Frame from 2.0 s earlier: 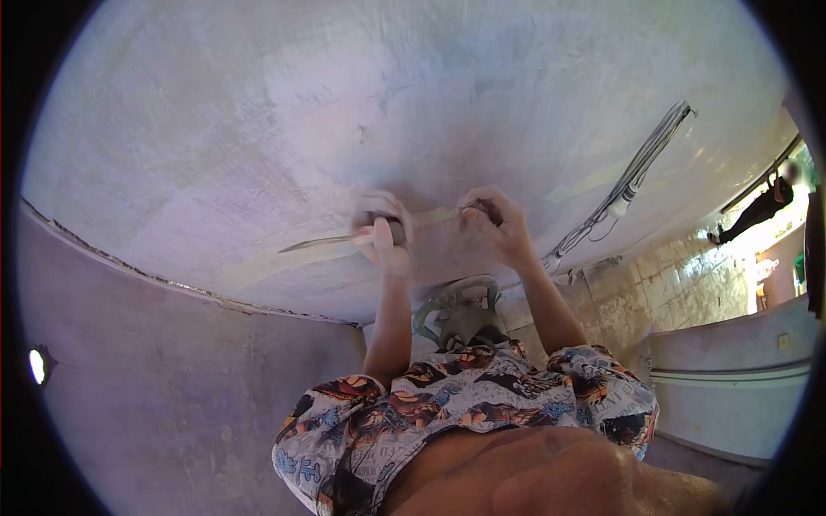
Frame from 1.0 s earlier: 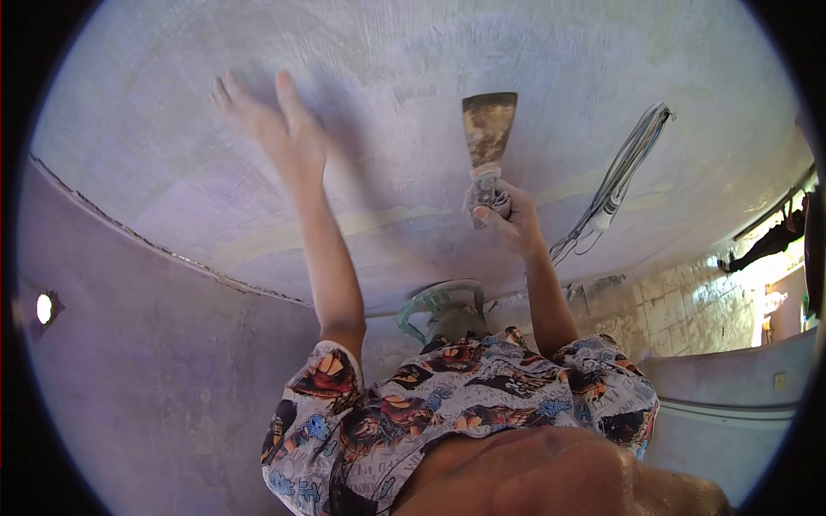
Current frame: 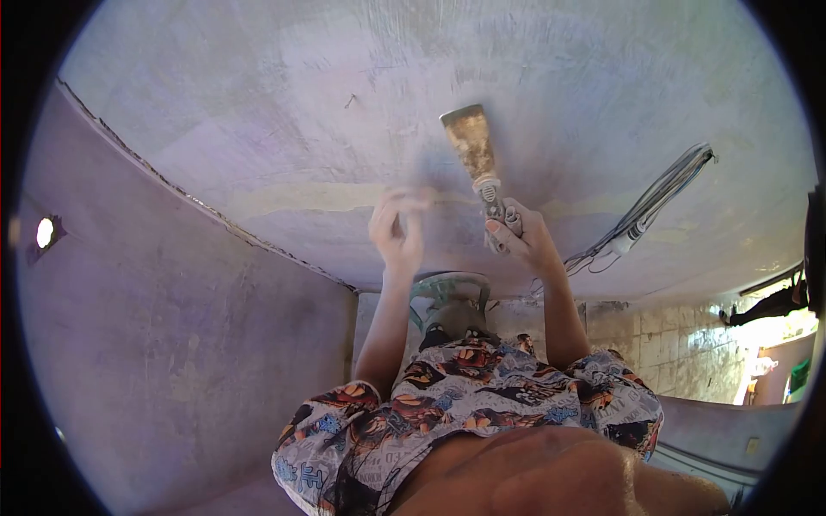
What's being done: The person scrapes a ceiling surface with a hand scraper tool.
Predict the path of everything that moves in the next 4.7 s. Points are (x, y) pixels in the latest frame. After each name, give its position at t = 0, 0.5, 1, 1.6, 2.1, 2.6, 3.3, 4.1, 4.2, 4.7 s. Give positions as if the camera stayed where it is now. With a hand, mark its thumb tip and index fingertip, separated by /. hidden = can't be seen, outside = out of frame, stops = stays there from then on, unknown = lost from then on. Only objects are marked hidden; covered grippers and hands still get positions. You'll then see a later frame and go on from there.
metal hand scraper: (484, 175) (417, 215) (484, 236) (465, 208) (462, 205) (482, 198) (513, 144) (493, 145) stops
folded piece of sandpaper: hidden hidden (391, 234) (423, 222) (425, 210) (427, 201) (388, 47) (447, 29) (448, 34) (393, 47)
left hand: (425, 206)/(429, 195) (460, 249)/(461, 231) (377, 246)/(370, 233) (410, 241)/(405, 230) (422, 228)/(410, 204) (434, 214)/(429, 197) (394, 55)/(400, 35) (443, 35)/(472, 16) (443, 35)/(480, 21) (390, 47)/(420, 27)
right hand: (489, 223)/(490, 221) (453, 253)/(455, 239) (484, 252)/(501, 240) (428, 218)/(426, 204) (425, 221)/(431, 206) (436, 208)/(447, 189) (475, 142)/(481, 110) (455, 149)/(458, 117) (464, 151)/(469, 115) (461, 155)/(462, 115)

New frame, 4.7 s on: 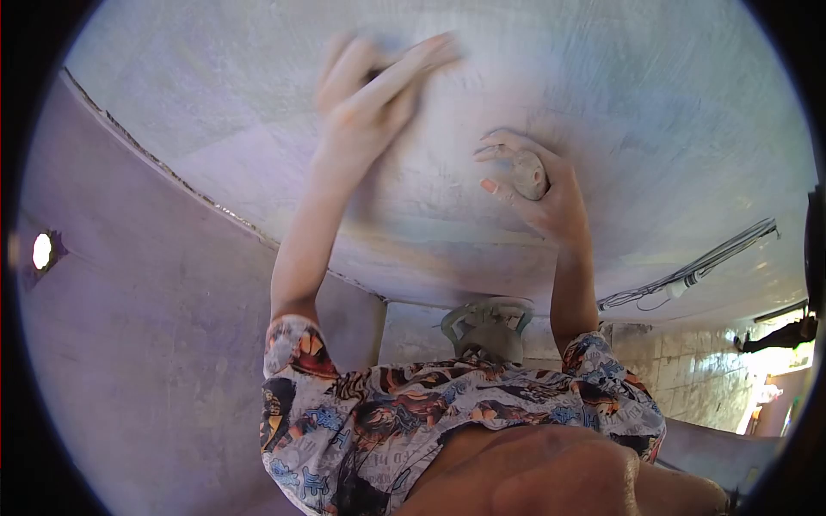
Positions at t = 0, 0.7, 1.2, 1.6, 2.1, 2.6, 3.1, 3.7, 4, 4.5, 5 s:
metal hand scraper: (529, 175) (517, 170) (508, 167) (514, 170) (506, 162) (544, 158) (537, 161) (561, 163) (563, 159) (574, 158) (564, 155)
folded piece of sandpaper: (413, 62) (454, 14) (443, 26) (403, 70) (449, 42) (481, 25) (473, 24) (382, 60) (434, 21) outside (447, 18)
left hand: (411, 62)/(442, 40) (440, 22)/outside (408, 39)/(448, 10) (397, 73)/(418, 48) (435, 41)/(477, 24) (464, 26)/(510, 6) (437, 34)/(479, 10) (370, 67)/(395, 43) (414, 28)/(432, 1) outside (447, 19)/outside
right hand: (488, 183)/(490, 139) (475, 183)/(474, 140) (472, 184)/(465, 158) (479, 185)/(471, 165) (470, 182)/(468, 161) (501, 174)/(500, 124) (493, 174)/(491, 149) (518, 174)/(516, 150) (519, 174)/(516, 149) (529, 167)/(528, 146) (520, 163)/(522, 144)

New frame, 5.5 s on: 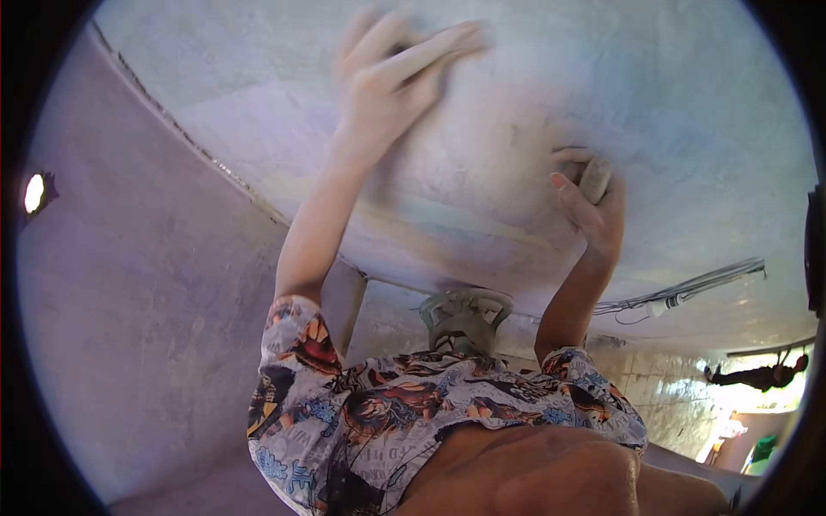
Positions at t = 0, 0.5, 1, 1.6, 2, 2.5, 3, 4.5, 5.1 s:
metal hand scraper: (594, 182) (590, 176) (584, 177) (582, 173) (578, 172) (555, 222) (550, 225) (567, 153) (572, 150)
folded piece of sandpaper: (441, 46) (412, 74) (399, 66) (470, 26) (386, 77) (414, 206) (478, 247) (553, 100) (559, 89)
left hand: (428, 50)/(467, 27) (412, 71)/(432, 53) (406, 64)/(423, 46) (472, 28)/(509, 16) (394, 73)/(405, 60) (416, 205)/(422, 201) (491, 221)/(505, 206) (575, 171)/(574, 162) (583, 168)/(582, 157)
right hand: (555, 176)/(559, 159) (552, 167)/(556, 156) (548, 169)/(551, 162) (543, 170)/(546, 162) (544, 167)/(547, 160) (530, 222)/(546, 215) (578, 266)/(595, 241) (561, 190)/(554, 181) (562, 195)/(574, 168)

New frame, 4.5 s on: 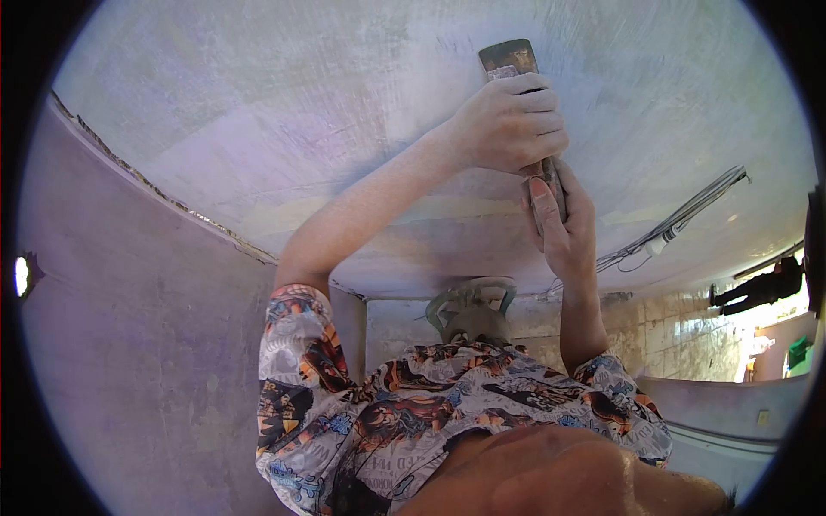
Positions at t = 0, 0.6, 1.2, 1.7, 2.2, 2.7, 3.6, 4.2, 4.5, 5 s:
metal hand scraper: (533, 135) (538, 132) (524, 143) (522, 143) (516, 147) (512, 150) (525, 151) (515, 143) (516, 150) (516, 152)
folded piece of sandpaper: (505, 77) (510, 64) (492, 81) (488, 82) (485, 86) (479, 87) (490, 87) (477, 72) (478, 80) (480, 84)
left hand: (546, 153)/(543, 143) (555, 149)/(552, 138) (538, 168)/(538, 154) (539, 169)/(536, 157) (536, 171)/(533, 159) (530, 178)/(529, 162) (545, 180)/(536, 165) (536, 172)/(529, 154) (533, 181)/(524, 159) (534, 179)/(531, 164)
right hand: (534, 180)/(525, 169) (536, 188)/(544, 151) (519, 199)/(530, 158) (518, 200)/(531, 162) (513, 206)/(529, 164) (508, 209)/(524, 167) (518, 214)/(536, 168) (510, 214)/(531, 163) stops

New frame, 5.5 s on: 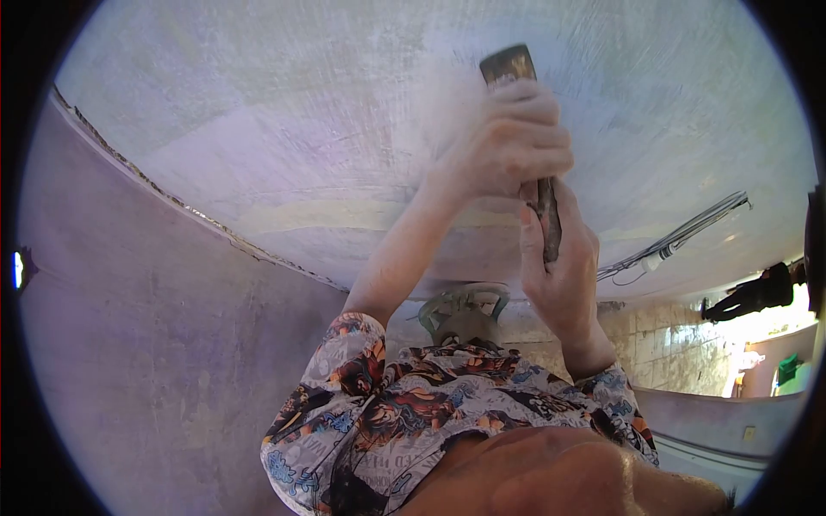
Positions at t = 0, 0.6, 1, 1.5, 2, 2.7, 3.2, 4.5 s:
metal hand scraper: (534, 155) (533, 155) (528, 159) (519, 154) (541, 189) (539, 242) (503, 242) (462, 255)
folded piece of sandpaper: (503, 83) (499, 84) (496, 93) (488, 86) (518, 125) (497, 244) (515, 256) (486, 292)
left hand: (548, 182)/(542, 167) (547, 184)/(539, 165) (543, 186)/(536, 168) (541, 175)/(530, 161) (544, 199)/(570, 196) (491, 245)/(495, 236) (517, 282)/(517, 278) (470, 267)/(486, 255)
right hand: (526, 212)/(543, 167) (525, 217)/(545, 173) (521, 215)/(537, 172) (514, 206)/(533, 162) (557, 222)/(540, 208) (552, 272)/(545, 251) (519, 272)/(503, 262) (481, 313)/(473, 306)

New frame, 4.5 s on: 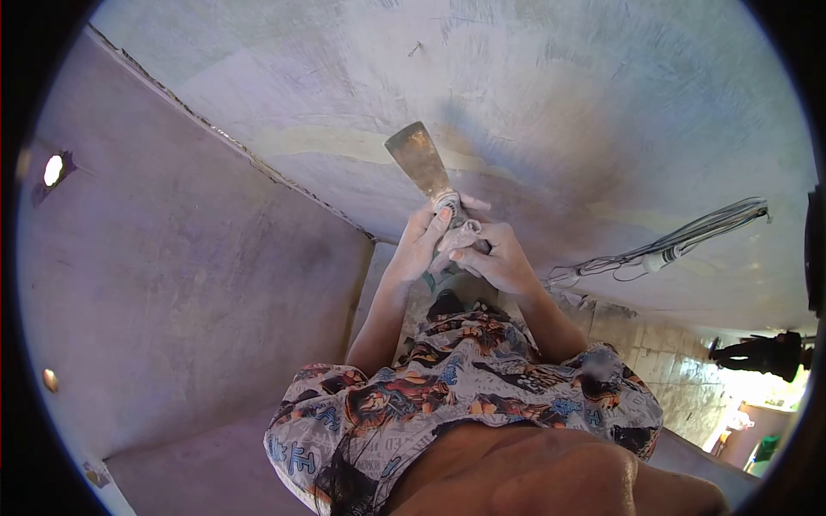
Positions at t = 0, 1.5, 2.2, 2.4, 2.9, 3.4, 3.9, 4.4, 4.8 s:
metal hand scraper: (441, 193) (444, 73) (444, 100) (453, 105) (447, 115) (443, 106) (445, 94) (449, 105) (449, 108)
folded piece of sandpaper: (461, 237) outside outside (613, 49) (630, 28) outside (618, 41) (598, 29) (596, 55)
left hand: (445, 205)/(469, 200) (480, 84)/(501, 70) (484, 116)/(511, 91) (492, 122)/(521, 98) (483, 132)/(511, 100) (483, 123)/(510, 92) (484, 103)/(501, 87) (490, 118)/(510, 91) (487, 122)/(512, 95)
right hand: (451, 258)/(445, 250) outside outside (612, 25)/(606, 5) outside outside (596, 9)/outside (583, 2)/outside (581, 14)/outside

